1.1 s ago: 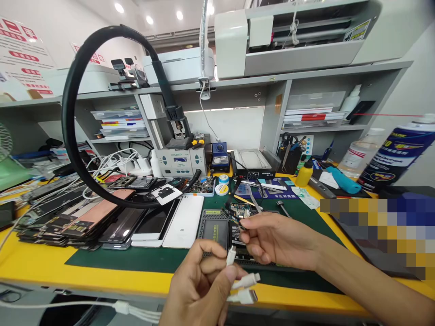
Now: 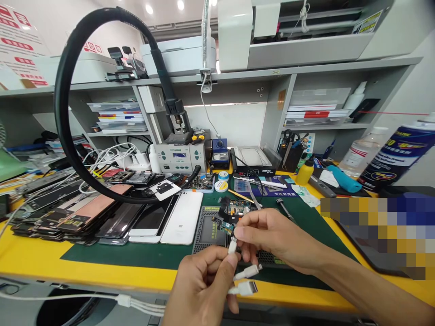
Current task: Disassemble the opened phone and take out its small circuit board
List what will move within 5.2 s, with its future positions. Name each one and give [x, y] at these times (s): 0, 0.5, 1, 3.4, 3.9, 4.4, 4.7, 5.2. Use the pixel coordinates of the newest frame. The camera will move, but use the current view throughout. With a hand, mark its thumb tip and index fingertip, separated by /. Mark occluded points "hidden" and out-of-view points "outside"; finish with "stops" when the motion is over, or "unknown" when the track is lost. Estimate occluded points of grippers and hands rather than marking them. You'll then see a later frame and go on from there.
white multi-head charging cable: [237, 264] [238, 262] [235, 257] hidden hidden [238, 254] stops
left hand: [247, 248]/[248, 272] [242, 251]/[240, 276] [242, 245]/[241, 268] unknown
right hand: [232, 237]/[239, 245] [233, 236]/[241, 248] [232, 227]/[238, 241] [231, 232]/[239, 241] [232, 230]/[238, 241] [234, 229]/[239, 240] [233, 227]/[239, 242] [233, 230]/[238, 241]

